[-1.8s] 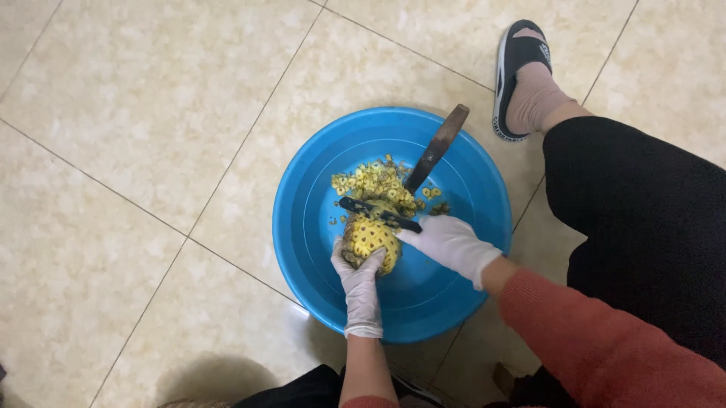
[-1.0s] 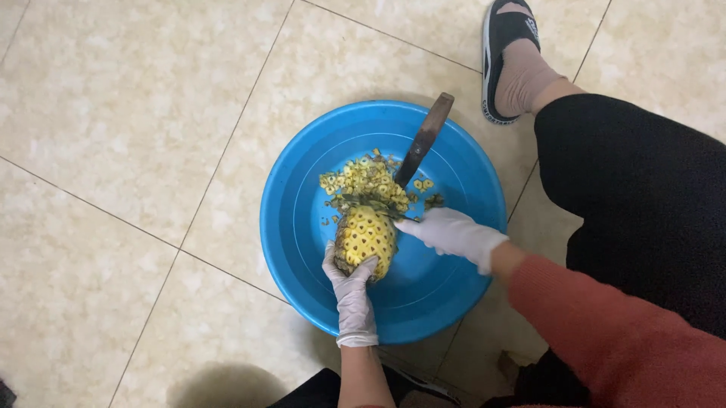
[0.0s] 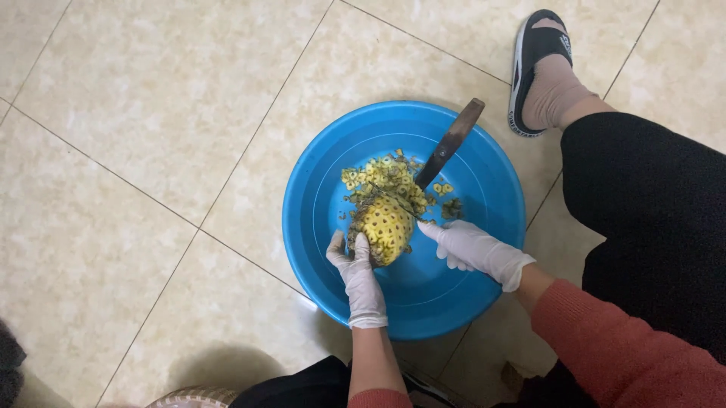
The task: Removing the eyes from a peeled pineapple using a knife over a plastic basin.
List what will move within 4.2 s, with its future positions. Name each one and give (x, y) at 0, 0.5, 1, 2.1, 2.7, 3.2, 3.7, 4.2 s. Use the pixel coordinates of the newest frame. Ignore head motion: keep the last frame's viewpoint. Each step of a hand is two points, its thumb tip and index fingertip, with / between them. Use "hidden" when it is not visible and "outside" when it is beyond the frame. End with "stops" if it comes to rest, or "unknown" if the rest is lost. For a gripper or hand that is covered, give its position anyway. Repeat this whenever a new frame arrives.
knife with black blade and reddish handle: (417, 219) (418, 220) (431, 216) (437, 253) (428, 245) (428, 247) (436, 254) (429, 247)
left hand: (361, 233)/(342, 229) (325, 239)/(341, 226) (377, 232)/(341, 235) (369, 254)/(339, 218) (390, 243)/(336, 223) (394, 249)/(334, 228) stops
right hand: (425, 225)/(441, 247) (425, 227)/(444, 241) (436, 218)/(455, 256) (431, 266)/(453, 249) (417, 255)/(443, 248) (419, 248)/(443, 263) (428, 264)/(454, 260) (416, 250)/(440, 251)

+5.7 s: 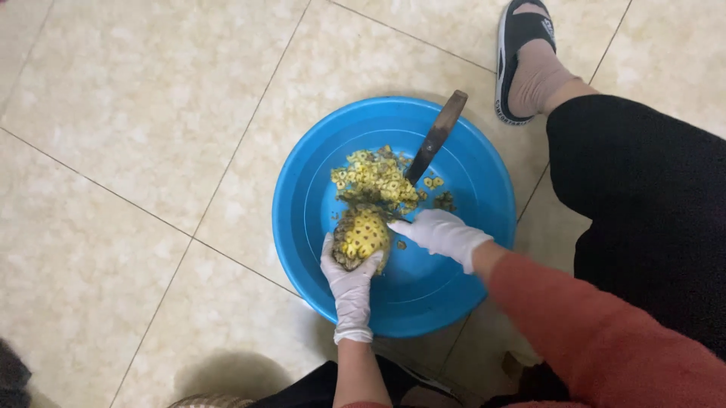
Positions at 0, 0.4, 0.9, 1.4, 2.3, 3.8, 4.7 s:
knife with black blade and reddish handle: (396, 218) (395, 220) (386, 209) (426, 259) (394, 236) (423, 238) (418, 250)
left hand: (382, 258)/(324, 236) (376, 262)/(322, 242) (370, 263)/(317, 244) (342, 238)/(338, 231) (390, 256)/(337, 231) (383, 261)/(327, 240) (386, 253)/(330, 238)
right hand: (392, 223)/(416, 239) (396, 225)/(416, 251) (391, 214)/(404, 249) (415, 267)/(437, 253) (383, 245)/(410, 238) (415, 245)/(441, 241) (407, 257)/(433, 249)

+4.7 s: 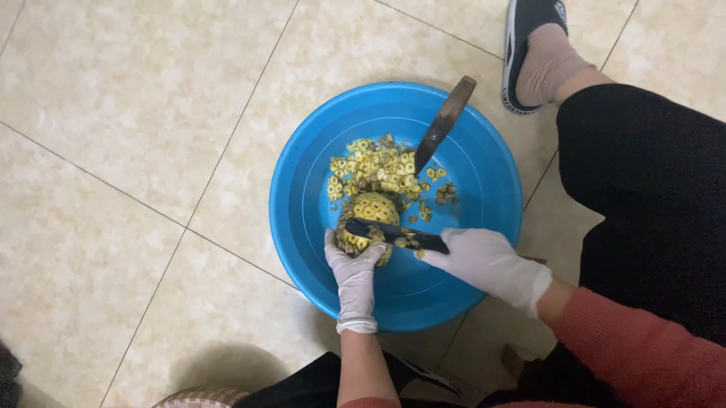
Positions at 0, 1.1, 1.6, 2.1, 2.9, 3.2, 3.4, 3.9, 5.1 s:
knife with black blade and reddish handle: (429, 241) (401, 209) (401, 199) (431, 245) (404, 200) (426, 229) (411, 218) (395, 209) (418, 216)
left hand: (394, 244)/(336, 227) (392, 257)/(332, 234) (388, 256)/(333, 236) (377, 244)/(331, 237) (373, 241)/(332, 238) (369, 241)/(333, 238) (367, 241)/(333, 238) (360, 252)/(336, 241) (374, 258)/(340, 236)
right hand: (417, 250)/(444, 241) (404, 218)/(417, 225) (399, 202)/(420, 237) (425, 254)/(448, 242) (408, 207)/(427, 239) (415, 234)/(441, 229) (405, 217)/(429, 217) (395, 216)/(423, 236) (416, 226)/(446, 245)

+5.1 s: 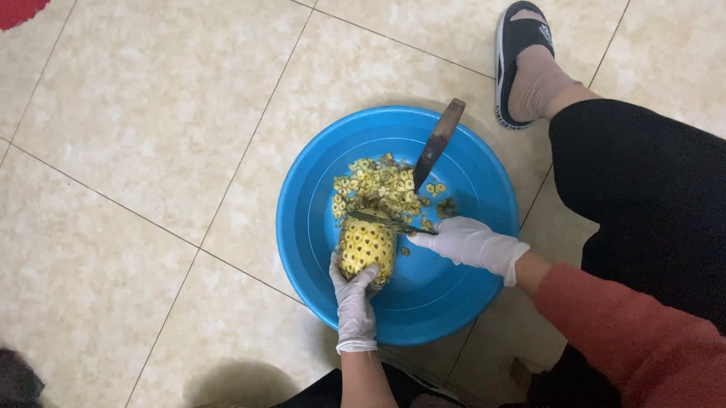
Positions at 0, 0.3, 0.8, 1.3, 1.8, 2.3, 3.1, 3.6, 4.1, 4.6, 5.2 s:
peeled pineapple: (366, 248) (366, 247) (363, 236) (363, 236) (360, 243) (359, 239) (361, 228) (361, 231) stops
knife with black blade and reddish handle: (413, 229) (392, 213) (431, 254) (403, 208) (413, 240) (413, 245) (422, 252) (396, 229) (428, 258) (399, 234) (406, 239)
left hand: (372, 272)/(340, 252) (372, 273)/(338, 251) (367, 251)/(334, 245) (368, 247)/(334, 243) (378, 261)/(330, 242) (384, 261)/(309, 227) (377, 247)/(322, 229) (387, 254)/(326, 237) (386, 251)/(329, 234) (399, 251)/(337, 231) (395, 252)/(331, 233)
right hand: (411, 239)/(442, 257) (395, 220)/(418, 241) (425, 264)/(448, 257) (396, 214)/(424, 212) (423, 248)/(442, 272) (413, 254)/(438, 255) (414, 266)/(441, 247) (386, 246)/(417, 234) (418, 267)/(446, 252) (404, 247)/(409, 242) (395, 248)/(425, 240)

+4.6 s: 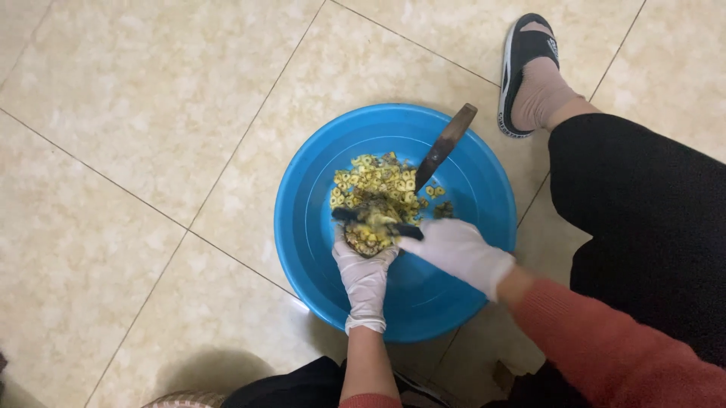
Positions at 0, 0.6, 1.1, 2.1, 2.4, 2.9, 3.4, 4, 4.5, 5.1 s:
knife with black blade and reddish handle: (406, 230) (414, 236) (421, 231) (398, 213) (399, 210) (425, 255) (421, 246) (415, 231) (411, 226) (430, 256)
left hand: (403, 247)/(341, 223) (399, 248)/(334, 225) (402, 252)/(336, 227) (388, 266)/(335, 242) (385, 265)/(334, 243) (394, 257)/(333, 238) (395, 248)/(334, 235) (394, 251)/(335, 234) (385, 256)/(330, 235) (388, 250)/(332, 221)
right hand: (412, 243)/(415, 238) (404, 243)/(431, 237) (403, 237)/(432, 236) (389, 215)/(415, 245) (399, 217)/(418, 239) (417, 265)/(444, 255) (412, 250)/(440, 244) (415, 244)/(418, 238) (412, 232)/(431, 254) (418, 266)/(445, 252)

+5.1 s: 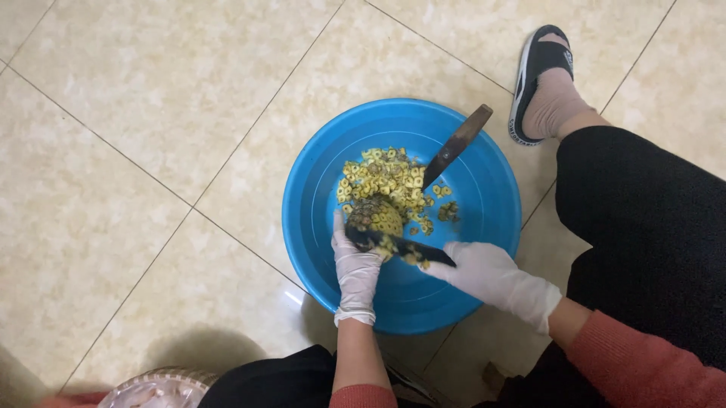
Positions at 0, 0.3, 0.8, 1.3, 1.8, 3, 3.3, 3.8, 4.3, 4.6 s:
knife with black blade and reddish handle: (434, 254) (439, 254) (409, 233) (426, 241) (403, 230) (408, 206) (441, 213) (490, 219) (516, 239) (531, 233)
left hand: (392, 246)/(338, 213) (385, 243)/(340, 218) (393, 248)/(348, 223) (393, 244)/(343, 221) stops
right hand: (422, 262)/(448, 251) (429, 264)/(455, 249) (398, 242)/(426, 233) (410, 249)/(440, 241) (395, 233)/(424, 232) (414, 211)/(430, 246) (429, 224)/(456, 221) (493, 240)/(508, 232) (515, 238)/(527, 269) (518, 224)/(538, 264)

